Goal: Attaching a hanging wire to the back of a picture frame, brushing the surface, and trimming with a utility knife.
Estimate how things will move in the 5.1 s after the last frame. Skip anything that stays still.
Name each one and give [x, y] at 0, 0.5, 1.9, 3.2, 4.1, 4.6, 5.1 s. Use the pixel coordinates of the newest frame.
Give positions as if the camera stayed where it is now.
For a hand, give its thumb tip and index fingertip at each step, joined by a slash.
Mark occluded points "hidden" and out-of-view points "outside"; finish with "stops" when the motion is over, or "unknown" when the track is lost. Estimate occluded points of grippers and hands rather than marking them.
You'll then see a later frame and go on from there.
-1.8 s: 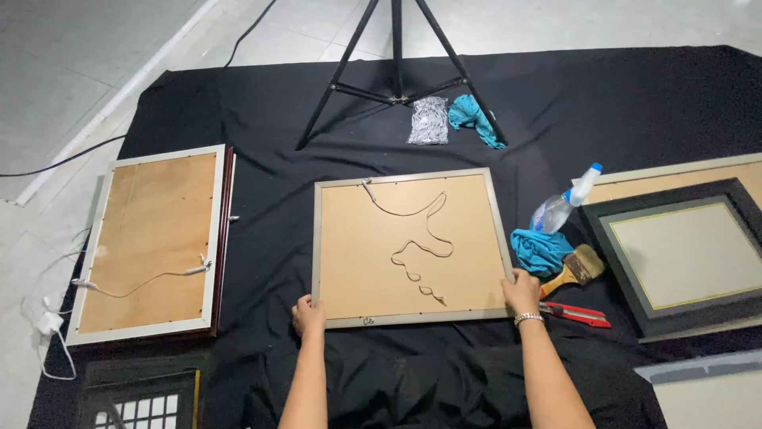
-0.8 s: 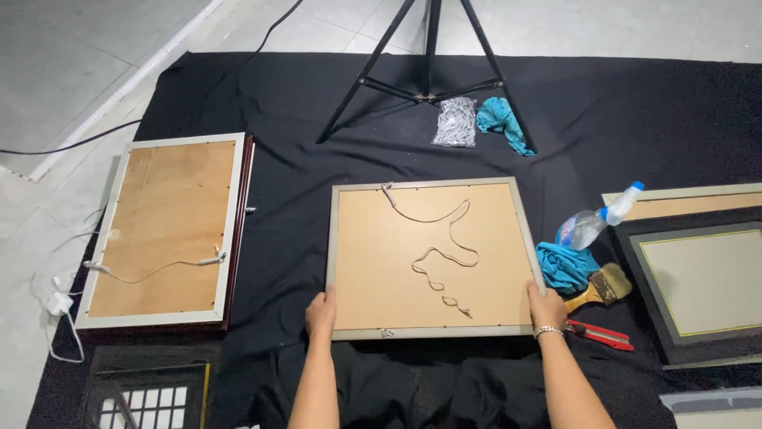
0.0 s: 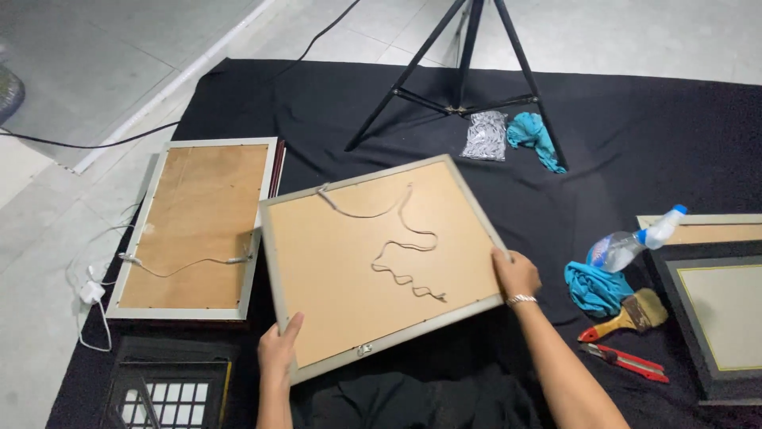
beige picture frame with tan backing: [381, 262] [343, 278] [460, 261] [500, 283] [386, 284] [379, 284] [407, 274]
hanging wire: [407, 228] [364, 228] [440, 217] [458, 229] [338, 250] [336, 257] [360, 261]
left hand: [300, 318]/[296, 329] [284, 338]/[290, 357] [521, 363]/[534, 368] [407, 244]/[396, 263] [308, 302]/[311, 317] [319, 317]/[320, 328] [362, 324]/[361, 335]
right hand: [496, 251]/[504, 256] [445, 233]/[457, 231] [490, 420]/[486, 384] [550, 364]/[545, 357] [481, 303]/[479, 305] [480, 290]/[479, 297] [503, 278]/[505, 278]

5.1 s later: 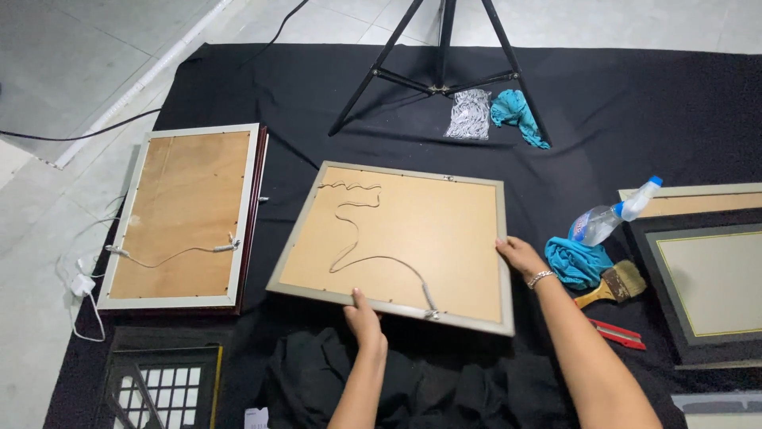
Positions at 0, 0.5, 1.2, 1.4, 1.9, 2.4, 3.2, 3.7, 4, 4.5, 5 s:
beige picture frame with tan backing: [400, 242] [425, 239] stops
hanging wire: [354, 231] [380, 232] stops
left hand: [356, 287]/[357, 298] [392, 294]/[390, 306] [399, 300]/[403, 311] [411, 307]/[415, 318] [445, 303]/[449, 300] [466, 302]/[467, 302] [458, 315]/[454, 312] [452, 307]/[449, 310] [453, 304]/[450, 311] stops
right hand: [492, 241]/[496, 242] [523, 287]/[534, 270] [508, 298]/[519, 282] [504, 291]/[506, 279] [483, 297]/[480, 293] [470, 301]/[468, 298] [474, 302]/[474, 302] [464, 313]/[462, 308] [461, 307]/[467, 306] [468, 307]/[472, 312] [464, 308]/[469, 307]

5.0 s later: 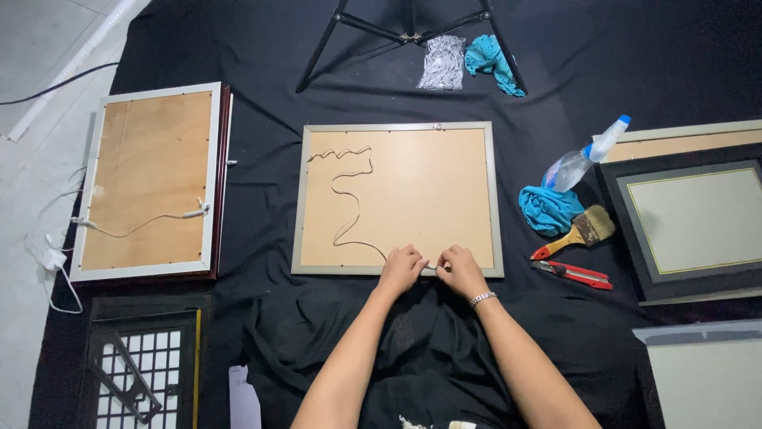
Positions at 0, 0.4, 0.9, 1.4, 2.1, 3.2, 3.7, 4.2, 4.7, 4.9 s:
right hand: [437, 269]/[443, 268] [455, 255]/[449, 246] [436, 274]/[436, 268] [436, 272]/[437, 268] [441, 262]/[441, 260] [433, 261]/[433, 266] [434, 273]/[433, 263] [429, 264]/[434, 260] [432, 262]/[435, 265] [433, 264]/[436, 269]

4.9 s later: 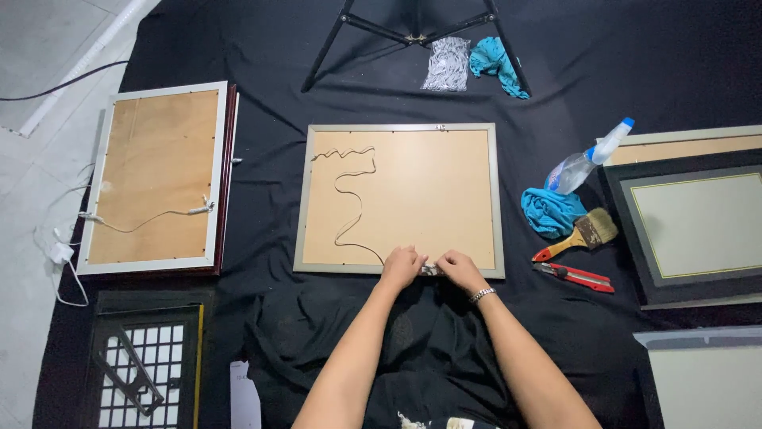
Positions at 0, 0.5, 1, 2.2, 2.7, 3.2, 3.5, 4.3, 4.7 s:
right hand: [438, 264]/[440, 269] [429, 277]/[435, 259] [439, 270]/[442, 267] [433, 272]/[433, 267] [434, 272]/[434, 268] [445, 249]/[445, 255] [436, 262]/[430, 273] [432, 268]/[434, 266] [433, 272]/[434, 266]

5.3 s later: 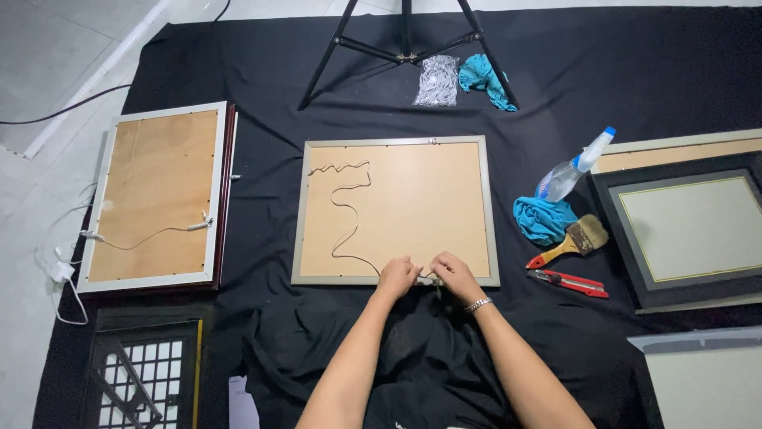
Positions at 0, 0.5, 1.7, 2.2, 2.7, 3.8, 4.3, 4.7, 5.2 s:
left hand: [420, 266]/[415, 282] [420, 265]/[415, 282] [423, 270]/[422, 266] [421, 266]/[419, 264] [422, 266]/[420, 265] [419, 265]/[418, 269] stops
right hand: [433, 266]/[433, 272] [431, 276]/[432, 262] [431, 267]/[436, 269] [428, 276]/[433, 279] [431, 275]/[431, 271] [446, 249]/[441, 251] [431, 252]/[424, 256] [425, 273]/[427, 270] [427, 269]/[428, 268]

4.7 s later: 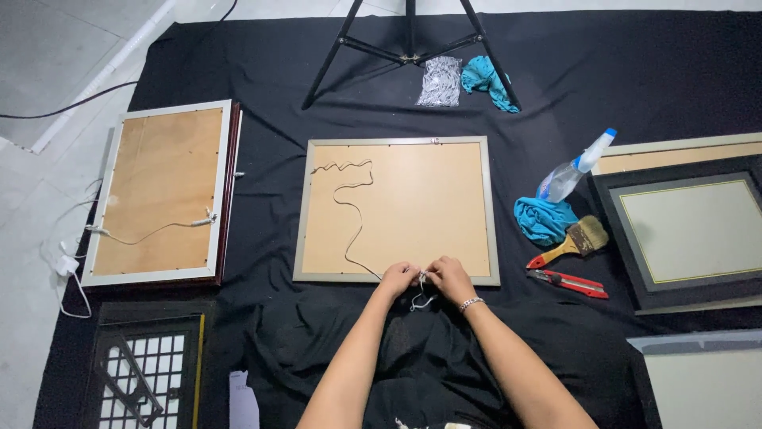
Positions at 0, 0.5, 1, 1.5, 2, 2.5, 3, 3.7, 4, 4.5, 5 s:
right hand: [428, 276]/[430, 273] [430, 272]/[431, 271] [421, 278]/[429, 257] [428, 283]/[422, 261] [429, 268]/[431, 270] [440, 250]/[437, 258] [428, 273]/[428, 262] [421, 281]/[425, 265] [428, 269]/[431, 269] [451, 244]/[444, 251] [428, 279]/[428, 276]

